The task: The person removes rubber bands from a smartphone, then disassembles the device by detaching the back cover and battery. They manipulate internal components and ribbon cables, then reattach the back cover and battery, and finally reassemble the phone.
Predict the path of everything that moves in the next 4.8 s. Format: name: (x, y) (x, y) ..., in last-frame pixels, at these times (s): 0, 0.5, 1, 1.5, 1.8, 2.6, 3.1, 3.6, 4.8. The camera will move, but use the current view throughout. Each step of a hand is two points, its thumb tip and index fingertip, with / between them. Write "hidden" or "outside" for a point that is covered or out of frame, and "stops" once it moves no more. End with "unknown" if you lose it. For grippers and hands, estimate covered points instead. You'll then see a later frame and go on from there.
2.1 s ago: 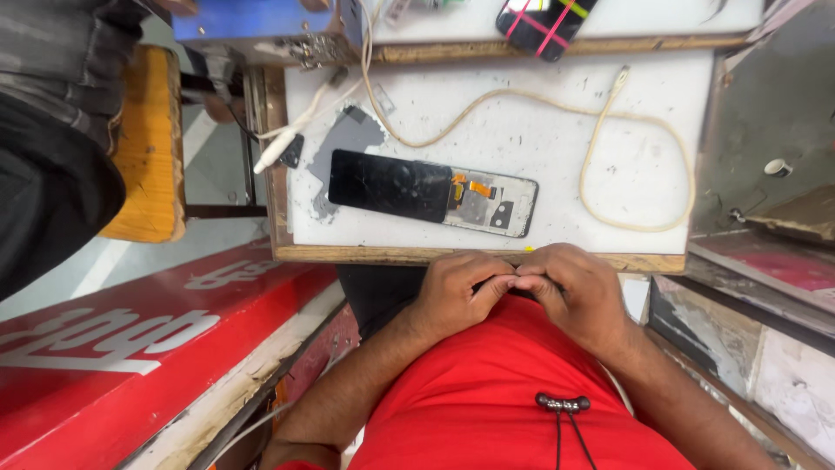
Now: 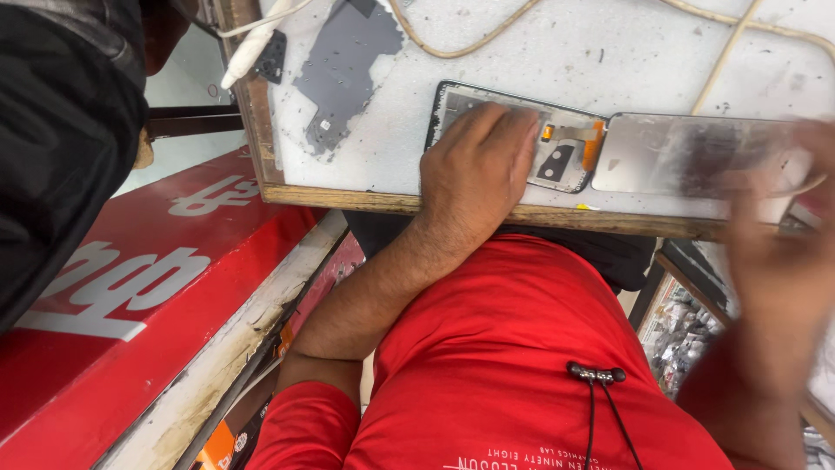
phone display panel with silver back: (705, 157) (706, 182) (706, 182) (706, 182) (706, 182) (706, 182) (706, 182) (706, 182) (708, 160)
left hand: (532, 131)/(526, 117) (491, 115)/(485, 112) (471, 109)/(465, 107) (491, 116)/(489, 115) (485, 116)/(483, 117) (460, 99)/(457, 103) (420, 111)/(414, 102) (524, 130)/(538, 114) (409, 122)/(403, 120)
right hand: (708, 190)/(769, 149) (553, 204)/(596, 114) (561, 207)/(601, 120) (558, 206)/(598, 119) (556, 206)/(596, 120) (563, 206)/(603, 122) (560, 206)/(602, 120) (569, 211)/(621, 120) (588, 205)/(615, 121)

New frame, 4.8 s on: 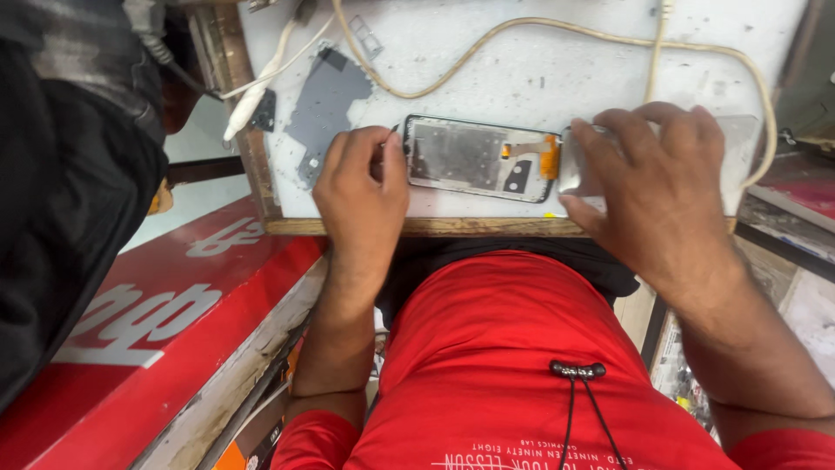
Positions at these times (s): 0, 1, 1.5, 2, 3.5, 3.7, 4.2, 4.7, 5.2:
smartphone body frame: (481, 159) (473, 177) (513, 64) (636, 55) (563, 165) (555, 164) stops
phone display panel with silver back: (660, 157) (636, 187) (615, 177) (409, 192) (406, 165) stops
thin metal scraping tool: (393, 132) (512, 190) (579, 223) hidden hidden hidden hidden hidden hidden
left hand: (396, 144)/(390, 143) (424, 230)/(425, 219) (566, 227)/(574, 215) (433, 179)/(432, 171) (616, 153)/(614, 135) (617, 151)/(615, 131) (618, 139)/(611, 130) (612, 144)/(605, 141) (611, 156)/(601, 157)
right hand: (568, 207)/(580, 129) (471, 190)/(460, 137) (546, 86)/(557, 58) (638, 117)/(661, 45) (625, 157)/(620, 153) (621, 155)/(615, 148) (608, 171)/(613, 154) (603, 179)/(613, 157) (603, 181)/(612, 160)

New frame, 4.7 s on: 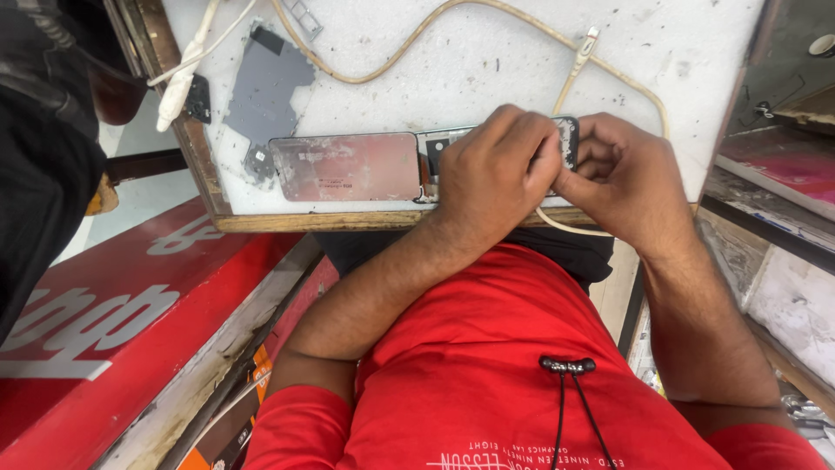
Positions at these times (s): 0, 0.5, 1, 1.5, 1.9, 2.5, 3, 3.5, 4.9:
smartphone body frame: (498, 159) (500, 160) (502, 162) (498, 173) (489, 159) (487, 161) (486, 181) (495, 183) (435, 218)
phone display panel with silver back: (344, 167) (344, 167) (344, 167) (334, 175) (333, 170) (320, 135) (300, 160) (312, 127) (288, 103)
silver phone battery with yellow edge: hidden hidden hidden hidden hidden hidden (443, 147) (479, 124) (433, 199)
left hand: (555, 133)/(546, 130) (554, 146)/(543, 147) (455, 164)/(449, 162) (413, 178)/(399, 169) (402, 143)/(386, 138) (401, 120)/(385, 110) (381, 181)/(385, 178) (415, 161)/(406, 151) (363, 198)/(356, 175)
right hand: (551, 168)/(560, 145) (551, 170)/(559, 147) (562, 147)/(563, 155) (577, 165)/(579, 166) (563, 134)/(559, 122) (558, 147)/(554, 136) (545, 193)/(563, 165) (538, 202)/(563, 163) (492, 237)/(438, 198)

